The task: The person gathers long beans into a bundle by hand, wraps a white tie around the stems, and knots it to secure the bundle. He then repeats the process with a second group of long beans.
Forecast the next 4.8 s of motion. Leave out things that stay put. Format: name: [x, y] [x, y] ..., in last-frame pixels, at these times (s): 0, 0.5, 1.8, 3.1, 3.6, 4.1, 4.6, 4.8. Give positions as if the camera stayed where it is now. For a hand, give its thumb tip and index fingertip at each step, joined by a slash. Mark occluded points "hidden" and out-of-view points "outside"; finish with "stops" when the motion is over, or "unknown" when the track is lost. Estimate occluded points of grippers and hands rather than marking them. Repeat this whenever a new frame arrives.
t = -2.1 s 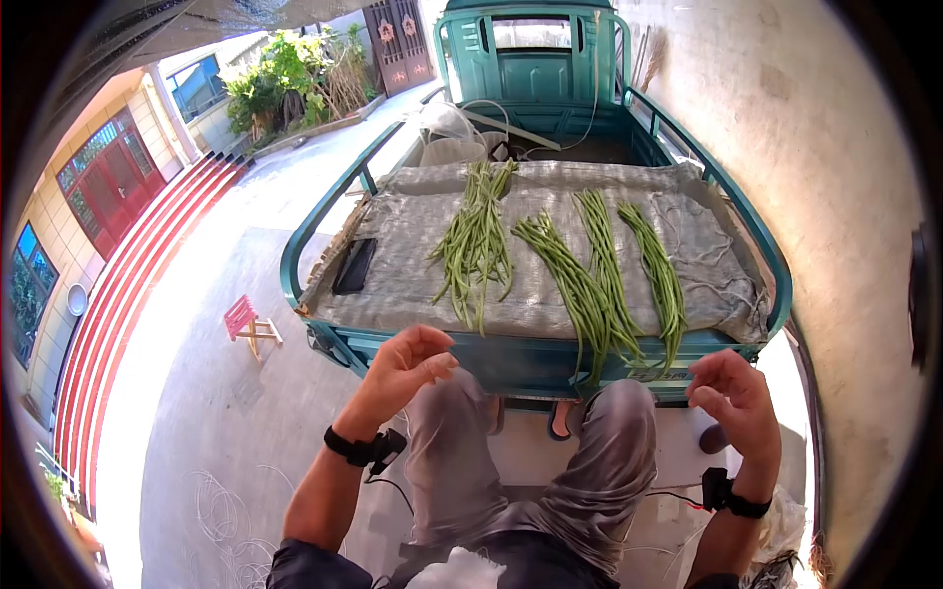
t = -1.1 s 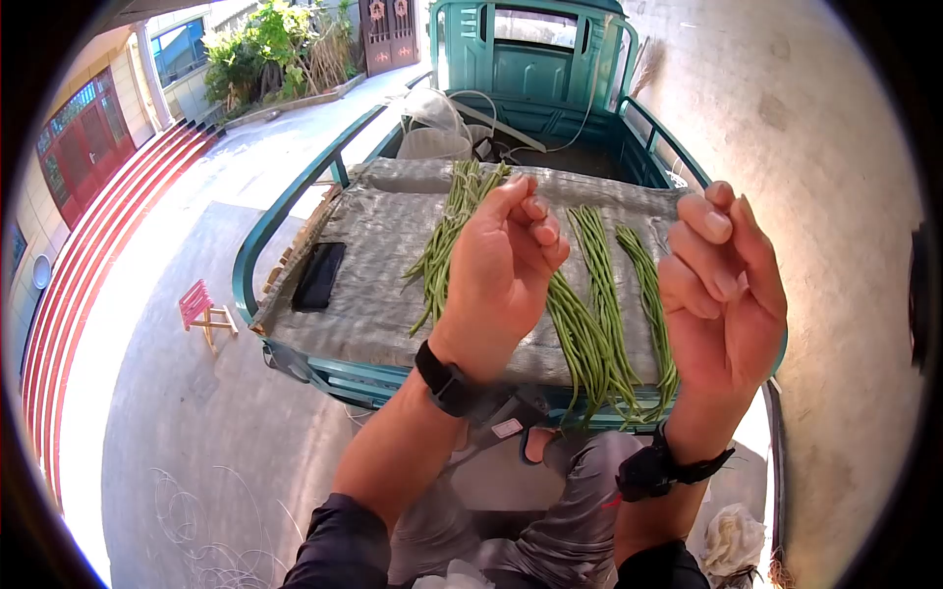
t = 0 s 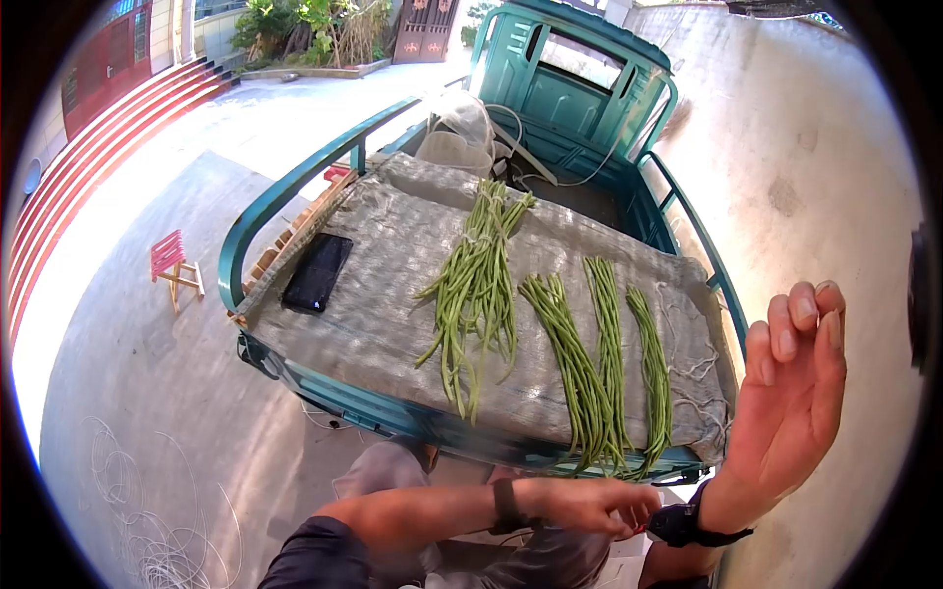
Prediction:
bunch of green long beans: [575, 361] [575, 361] [575, 361] [486, 344] [507, 355] [507, 351] [520, 341] [561, 359]
left hand: [632, 533]/[651, 519] outside [538, 324]/[540, 326] [502, 299]/[521, 304] [519, 310]/[541, 315] [509, 302]/[534, 301] [534, 307]/[549, 324] [577, 341]/[583, 364]
right hand: [835, 326]/[819, 291] [696, 283]/[683, 273] [586, 319]/[590, 324] [582, 343]/[589, 343] [591, 326]/[597, 329] [545, 398]/[555, 389] [562, 364]/[562, 365] [595, 327]/[582, 327]

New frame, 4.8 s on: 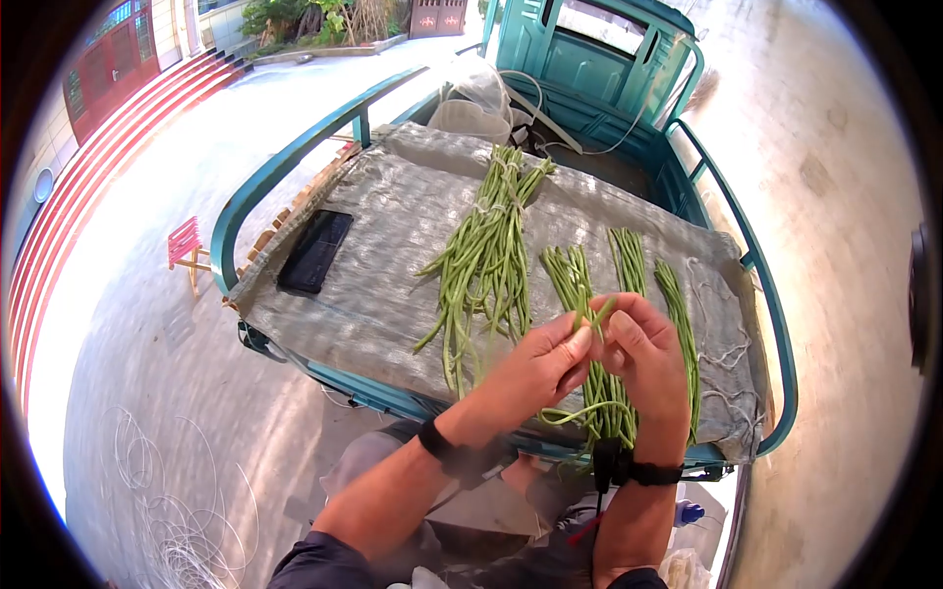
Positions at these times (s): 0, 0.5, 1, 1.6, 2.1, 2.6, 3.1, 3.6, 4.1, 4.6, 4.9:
bunch of green long beans: [581, 342] [595, 366] [507, 335] [515, 336] [536, 358] [524, 344] [530, 333] [520, 322] [459, 314] [502, 326] [502, 332]
left hand: [591, 330]/[598, 357] [609, 356]/[608, 385] [505, 272]/[522, 290] [514, 284]/[535, 300] [538, 311]/[562, 323] [504, 289]/[533, 287] [515, 289]/[549, 287] [511, 273]/[546, 273] [433, 240]/[457, 237] [505, 268]/[535, 277] [511, 282]/[534, 292]
right hand: [614, 314]/[599, 312] [640, 307]/[633, 311] [612, 332]/[617, 331] [604, 335]/[609, 334] [607, 313]/[616, 314] [553, 393]/[564, 378] [553, 393]/[562, 375] [553, 399]/[564, 385] [672, 399]/[649, 408] [581, 342]/[600, 344] [588, 334]/[602, 344]

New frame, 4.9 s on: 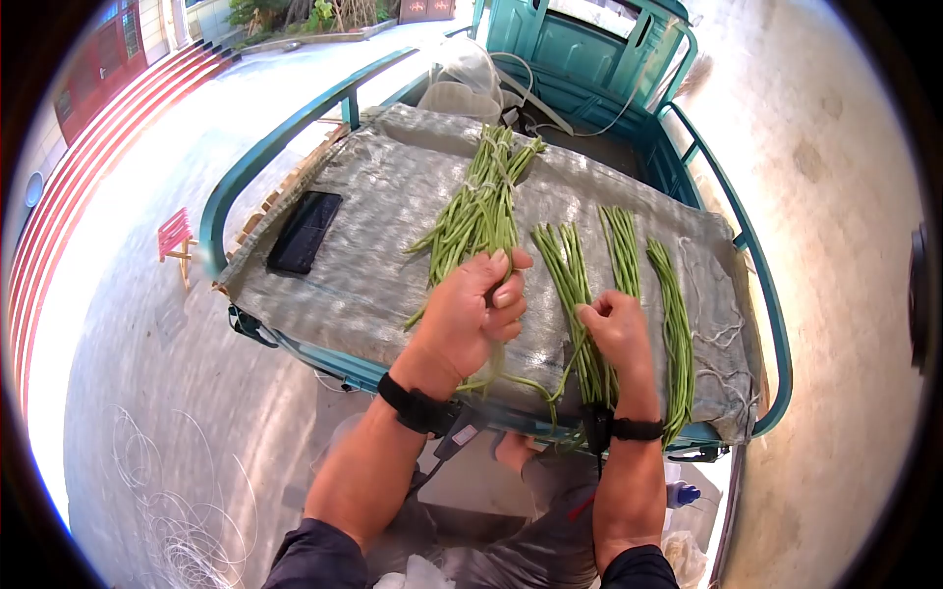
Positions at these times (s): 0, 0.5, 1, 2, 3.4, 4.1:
bunch of green long beans: [494, 306] [518, 328] [516, 319] [519, 307] [521, 330] [512, 318]
left hand: [501, 253]/[525, 263] [515, 284]/[538, 292] [508, 273]/[530, 276] [509, 266]/[537, 271] [516, 290]/[533, 296] [494, 276]/[516, 280]
right hand: [581, 310]/[595, 320] [553, 329]/[571, 335] [535, 387]/[555, 376] [546, 388]/[565, 375] [613, 281]/[613, 292] [540, 365]/[551, 367]

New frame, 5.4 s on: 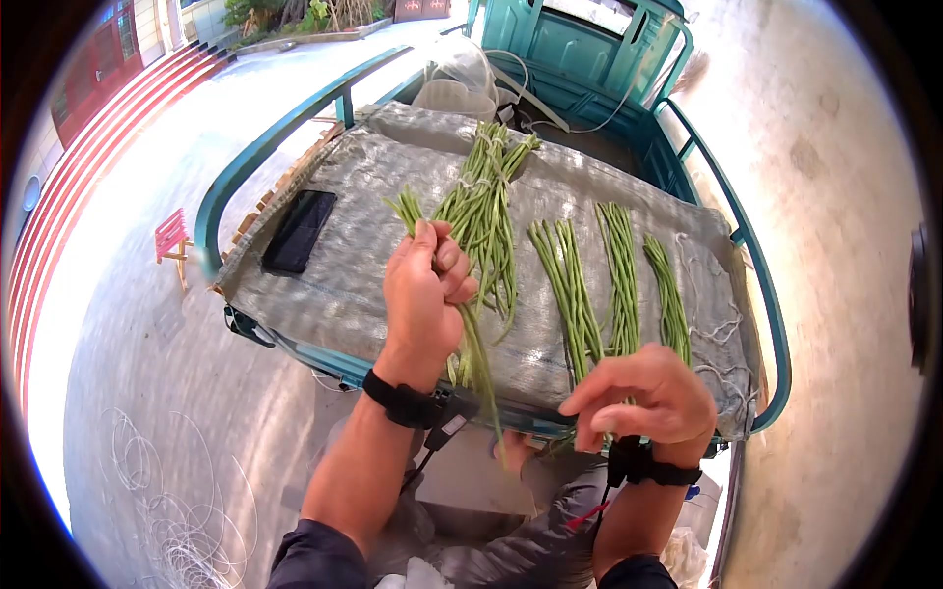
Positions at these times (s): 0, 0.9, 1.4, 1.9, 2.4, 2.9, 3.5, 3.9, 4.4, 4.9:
bunch of green long beans: [454, 292] [491, 305] [504, 316] [506, 312] [520, 302] [530, 304] [497, 297] [483, 291] [495, 302] [515, 321]
left hand: [425, 222]/[446, 230] [487, 255]/[504, 267] [499, 267]/[520, 278] [493, 262]/[520, 265] [508, 255]/[542, 264] [525, 266]/[557, 274] [486, 239]/[509, 255] [458, 225]/[477, 234] [489, 251]/[506, 262] [510, 273]/[532, 285]
right hand: [597, 416]/[581, 404] [581, 302]/[593, 305] [599, 273]/[616, 291] [535, 353]/[555, 342] [528, 376]/[553, 361] [532, 380]/[558, 368] [577, 357]/[590, 344] [605, 310]/[611, 306] [577, 308]/[590, 308] [566, 312]/[585, 316]

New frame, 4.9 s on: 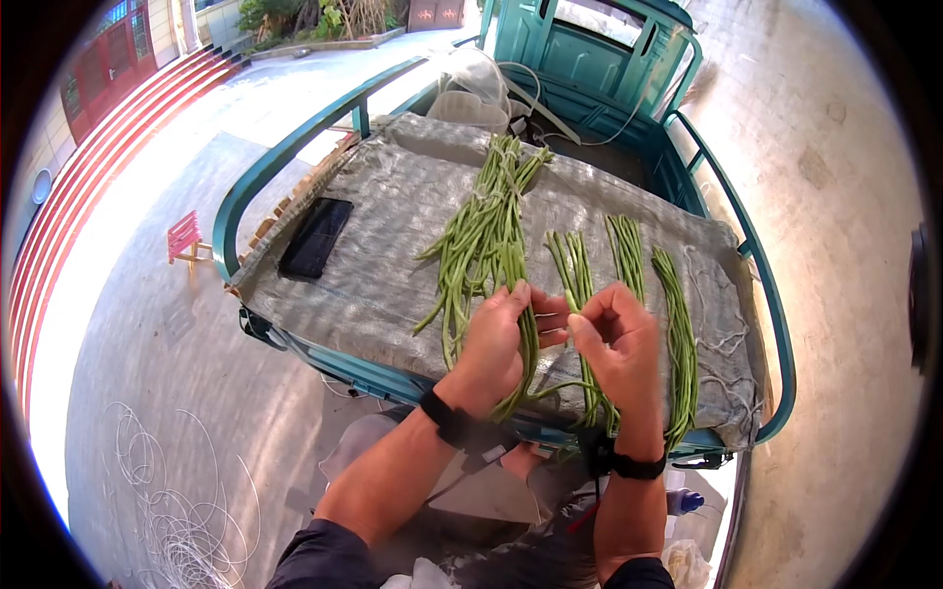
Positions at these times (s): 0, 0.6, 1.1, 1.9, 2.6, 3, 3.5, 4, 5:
bunch of green long beans: [526, 330] [527, 325] [548, 317] [585, 338] [538, 323] [526, 321] [525, 330] [539, 347] [546, 324]
left hand: [522, 283]/[543, 295] [513, 276]/[534, 282] [549, 281]/[577, 289] [597, 317]/[606, 345] [545, 276]/[555, 293] [525, 271]/[540, 288] [523, 274]/[538, 291] [538, 302]/[553, 316] [543, 280]/[566, 292]
right hand: [575, 321]/[593, 325] [567, 380]/[576, 371] [585, 342]/[593, 340] [617, 300]/[614, 307] [620, 313]/[624, 315] [582, 326]/[596, 325] [583, 324]/[595, 330] [589, 326]/[599, 336] [565, 400]/[572, 388]

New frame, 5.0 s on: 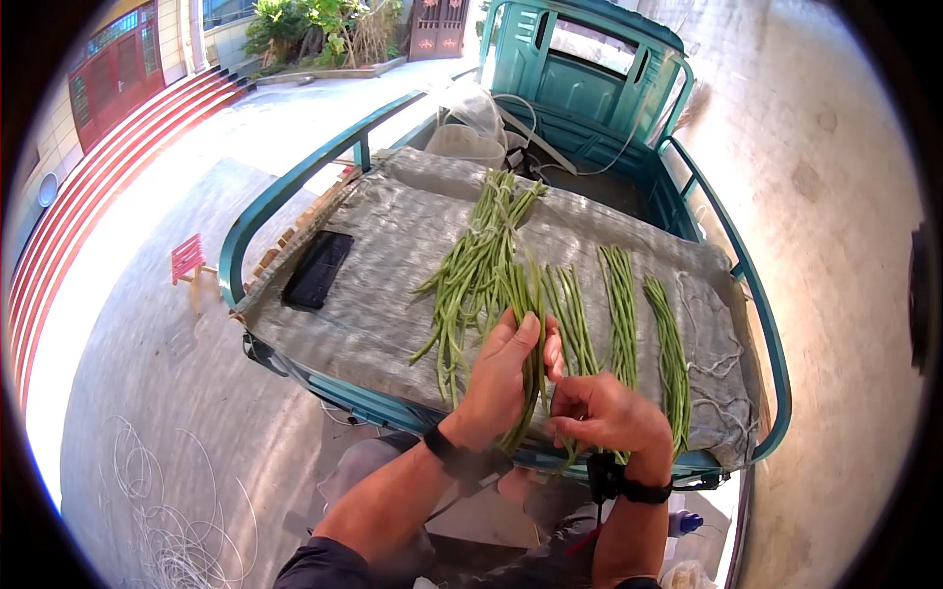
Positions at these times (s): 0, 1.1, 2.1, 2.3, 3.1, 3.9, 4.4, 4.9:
bunch of green long beans: [533, 353] [523, 349] [506, 351] [506, 351] [514, 363] [499, 351] [505, 352] [489, 348]
left hand: [529, 313]/[551, 323] [516, 308]/[544, 307] [498, 301]/[514, 308] [500, 305]/[516, 312] [511, 320]/[524, 328] [480, 308]/[507, 317] [492, 306]/[510, 316] [474, 295]/[492, 306]
right hand: [553, 426]/[560, 414] [548, 425]/[559, 419] [572, 359]/[581, 349] [569, 357]/[578, 345] [576, 332]/[590, 332] [522, 413]/[536, 402] [524, 415]/[537, 403] [597, 369]/[604, 366]

